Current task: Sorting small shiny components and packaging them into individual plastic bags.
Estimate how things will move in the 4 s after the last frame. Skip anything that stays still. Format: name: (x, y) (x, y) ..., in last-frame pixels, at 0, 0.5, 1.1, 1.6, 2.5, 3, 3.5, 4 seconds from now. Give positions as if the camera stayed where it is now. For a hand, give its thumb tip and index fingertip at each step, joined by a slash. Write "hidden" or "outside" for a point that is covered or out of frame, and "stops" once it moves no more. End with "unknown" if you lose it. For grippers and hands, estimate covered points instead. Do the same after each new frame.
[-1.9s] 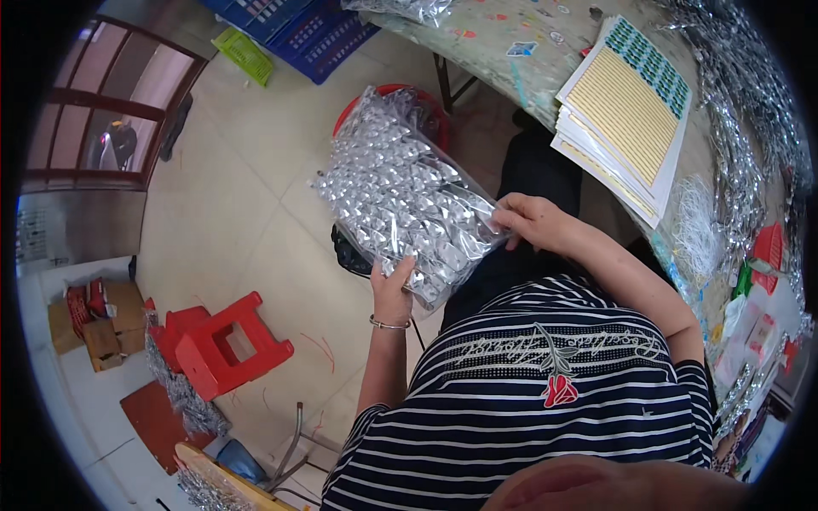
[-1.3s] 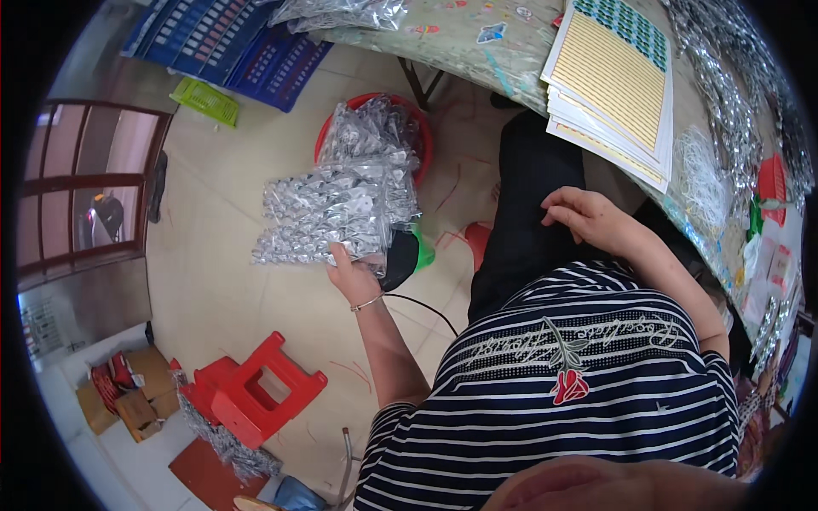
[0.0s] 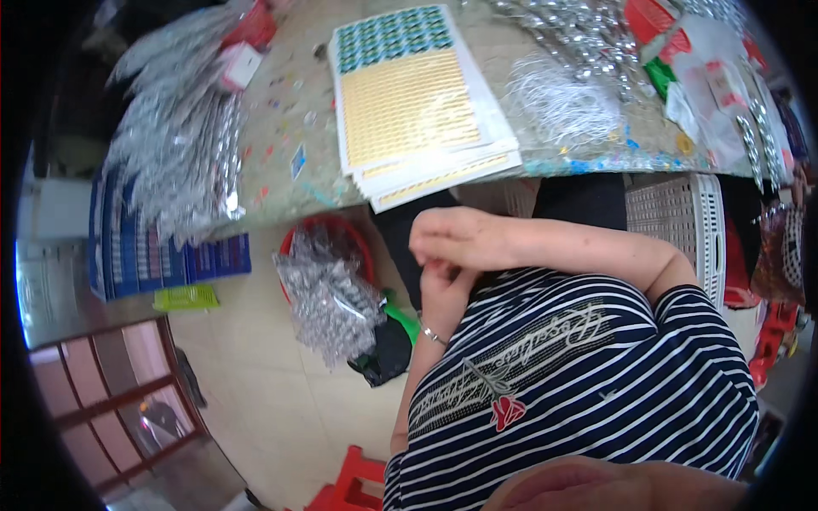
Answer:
twisted silver foil strip: hidden hidden (556, 21) (511, 203) (425, 186) (423, 184) (417, 165) (387, 184)
thin white string: hidden hidden hidden hidden hidden (497, 79) (442, 143) (467, 138)
left hand: (476, 259)/(471, 243) (349, 294)/(349, 286) (395, 271)/(399, 291) (375, 207)/(398, 162) (431, 209)/(433, 191) (436, 188)/(439, 176) (444, 169)/(448, 162) (411, 187)/(421, 185)
right hand: (416, 249)/(422, 257) (523, 95)/(515, 91) outside (487, 218)/(461, 212) (518, 107)/(521, 100) (482, 37)/(483, 50) (452, 130)/(456, 124) (522, 91)/(516, 101)

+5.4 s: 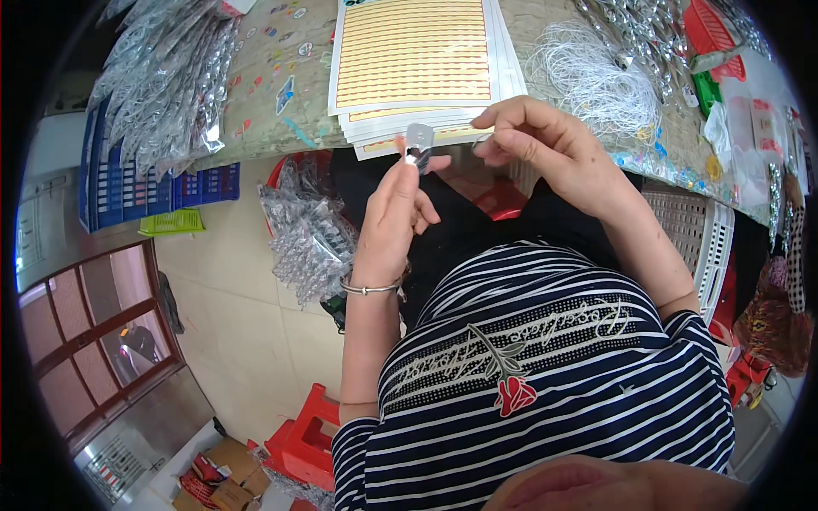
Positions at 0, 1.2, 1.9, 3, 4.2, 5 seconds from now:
twisted silver foil strip: (417, 151) (433, 178) (437, 161) (438, 166) stops
thin white string: (463, 137) (497, 188) (464, 147) (462, 163) (452, 158) (455, 156)
left hand: (420, 166)/(430, 149) (433, 197)/(432, 165) (447, 185)/(431, 139) (442, 186)/(439, 151) (442, 190)/(431, 152) (449, 196)/(435, 154)
right hand: (500, 135)/(487, 136) (518, 183)/(517, 178) (486, 155)/(481, 153) (482, 160)/(478, 159) (472, 167)/(478, 164) (474, 163)/(478, 161)

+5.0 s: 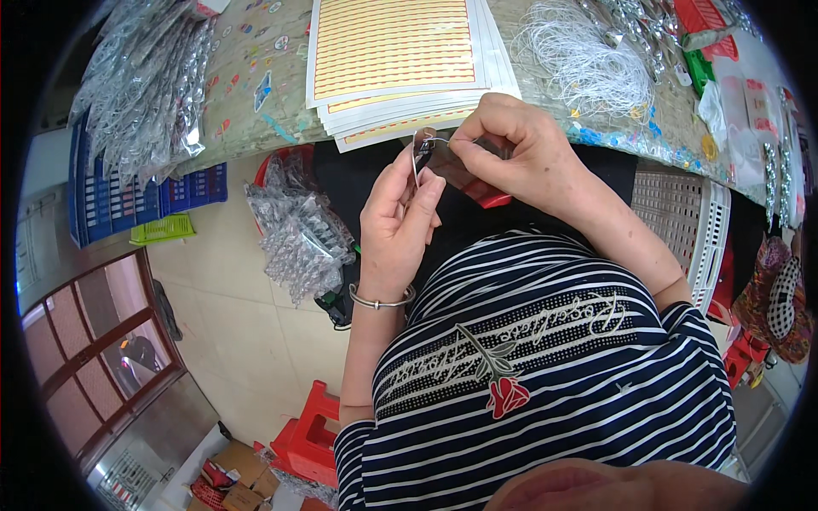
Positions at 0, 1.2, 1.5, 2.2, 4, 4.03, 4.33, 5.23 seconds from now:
twisted silver foil strip: (423, 156) (434, 160) (435, 164) (462, 184) hidden hidden hidden hidden
thin white string: (441, 141) (444, 145) (448, 148) hidden (477, 148) (479, 148) (479, 145) (450, 171)
left hand: (437, 183)/(419, 140) (449, 192)/(430, 142) (454, 196)/(435, 141) (454, 203)/(458, 173) (443, 184)/(449, 176) (443, 186)/(449, 178) (450, 185)/(456, 174) (457, 182)/(463, 171)
right hand: (461, 147)/(466, 145) (459, 150)/(463, 147) (457, 155)/(461, 144) (451, 162)/(451, 165) (514, 112)/(510, 115) (515, 110)/(510, 113) (502, 114)/(491, 117) (464, 173)/(461, 165)

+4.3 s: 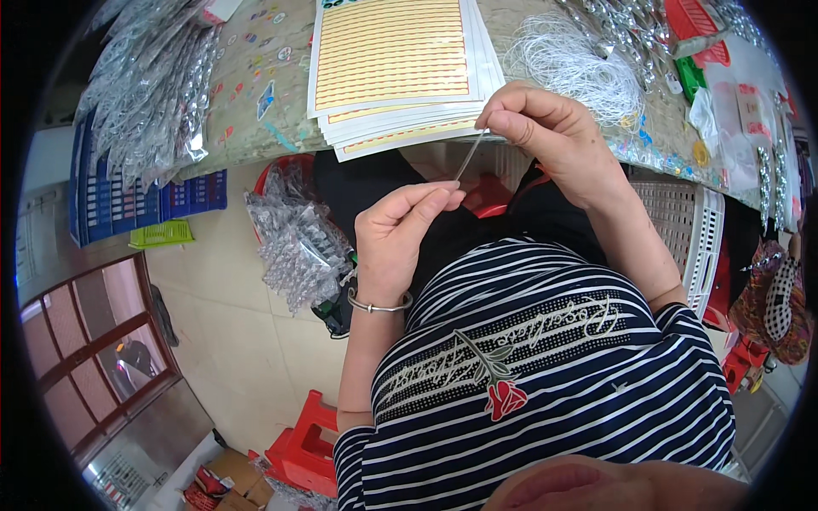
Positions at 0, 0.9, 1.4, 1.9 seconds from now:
thin white string: (470, 155) (442, 180) (448, 168) (455, 184)
right hand: (491, 125)/(481, 128) (456, 181)/(452, 174) (472, 146)/(453, 152) (466, 180)/(454, 176)

